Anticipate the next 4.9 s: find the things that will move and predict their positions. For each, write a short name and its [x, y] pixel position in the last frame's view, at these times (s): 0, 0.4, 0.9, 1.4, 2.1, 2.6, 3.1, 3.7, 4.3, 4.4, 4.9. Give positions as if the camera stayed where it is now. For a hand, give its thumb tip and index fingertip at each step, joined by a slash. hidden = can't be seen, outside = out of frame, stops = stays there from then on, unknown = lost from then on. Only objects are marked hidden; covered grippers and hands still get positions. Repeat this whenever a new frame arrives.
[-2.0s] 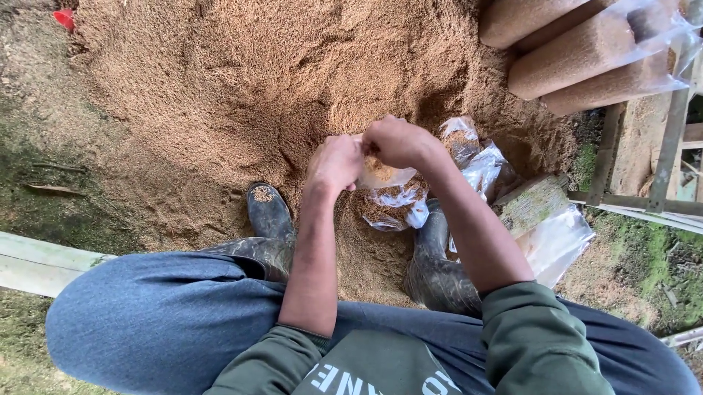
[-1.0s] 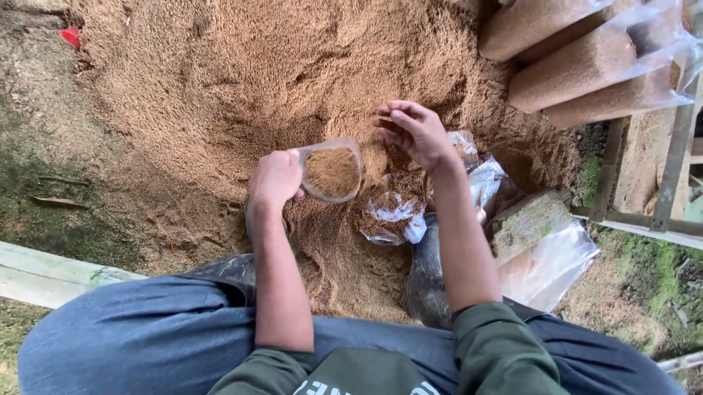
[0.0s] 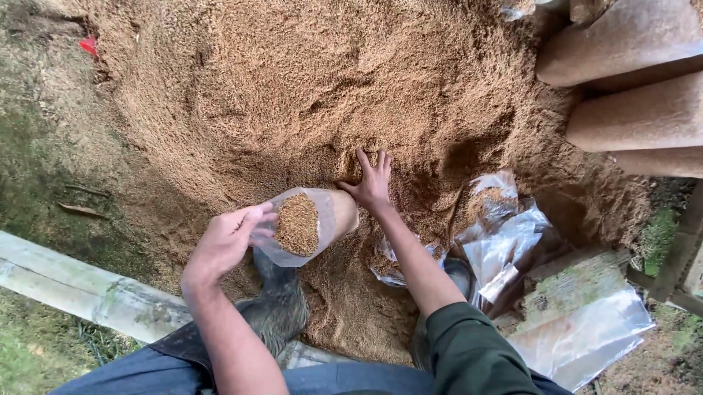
clear plastic bag of sawdust: [305, 223] [314, 215] [315, 214] [310, 235] [306, 235] [298, 240] [302, 236] [304, 233] [308, 226] stops
handful of sawdust: hidden [370, 159] [418, 147] [314, 209] [317, 221] [324, 225] [326, 221] [329, 219] [335, 220] [333, 220] [336, 212]
left hand: [255, 211]/[272, 204] [277, 208]/[286, 205] [278, 202]/[293, 211] [291, 210]/[305, 216] [287, 208]/[297, 191] [284, 219]/[297, 194] [292, 200]/[300, 193] [281, 215]/[293, 191] [168, 184]/[160, 183] [127, 200]/[93, 221] [285, 224]/[304, 217]
right hand: [335, 185]/[356, 146] [360, 165]/[367, 152] [394, 162]/[400, 141] [302, 227]/[300, 196] [322, 240]/[308, 214] [318, 238]/[310, 218] [316, 237]/[308, 216] [320, 235]/[313, 214] [329, 237]/[318, 216] [328, 236]/[318, 215] [333, 230]/[329, 205]

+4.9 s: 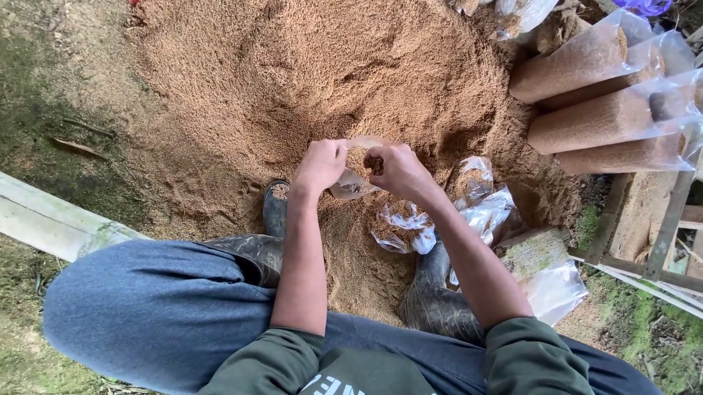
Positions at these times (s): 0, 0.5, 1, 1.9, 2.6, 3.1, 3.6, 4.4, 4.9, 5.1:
clear plastic bag of sawdust: [355, 170] [364, 178] [373, 172] [374, 173] [365, 173] [365, 173] [364, 174] [360, 173] stops
left hand: [350, 155]/[359, 157] [355, 151]/[362, 166] [356, 148]/[359, 167] [355, 147]/[358, 165] [345, 148]/[351, 162] [346, 149]/[350, 161] [346, 147]/[350, 156] [339, 142]/[346, 158] [341, 147]/[348, 156] [342, 148]/[347, 159]
right hand: [370, 179]/[367, 160] [370, 171]/[358, 159] [370, 165]/[364, 163] [372, 156]/[368, 160] [356, 164]/[351, 169] [361, 166]/[355, 171] [361, 165]/[361, 166] [354, 147]/[355, 148] [352, 157]/[348, 150] [362, 151]/[361, 139]

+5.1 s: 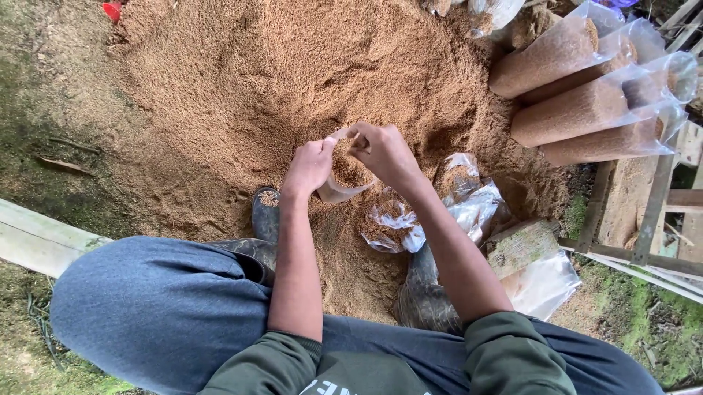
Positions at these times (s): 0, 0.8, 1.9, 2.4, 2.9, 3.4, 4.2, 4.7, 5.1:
clear plastic bag of sawdust: [345, 171] [321, 163] [343, 172] [345, 179] stops
handful of sawdust: hidden hidden [383, 136] [376, 146] [352, 171] hidden hidden hidden hidden
left hand: [330, 148]/[337, 159] [286, 143]/[292, 143] [325, 149]/[329, 151] [338, 149]/[341, 146] [341, 148]/[345, 147] [344, 155]/[347, 154] [343, 157]/[347, 158] [340, 156]/[346, 156] [339, 151]/[345, 154]
right hand: [350, 150]/[348, 138] [364, 171]/[383, 148] [367, 143]/[371, 134] [352, 146]/[356, 136] [349, 182]/[344, 160] [355, 173]/[348, 176] [352, 176]/[347, 172] [355, 172]/[346, 170] [350, 170]/[341, 171]

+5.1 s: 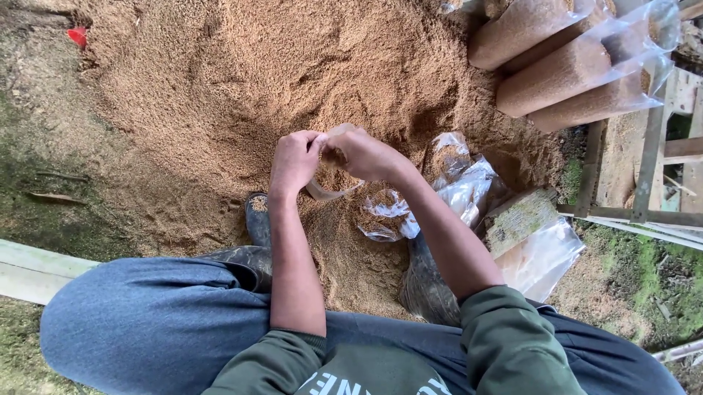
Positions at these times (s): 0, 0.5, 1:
clear plastic bag of sawdust: [334, 173] [332, 174] [318, 169]
left hand: [321, 143]/[328, 146] [317, 141]/[322, 143] [287, 150]/[289, 151]
right hand: [334, 162]/[326, 164] [338, 160]/[326, 161] [333, 166]/[306, 161]

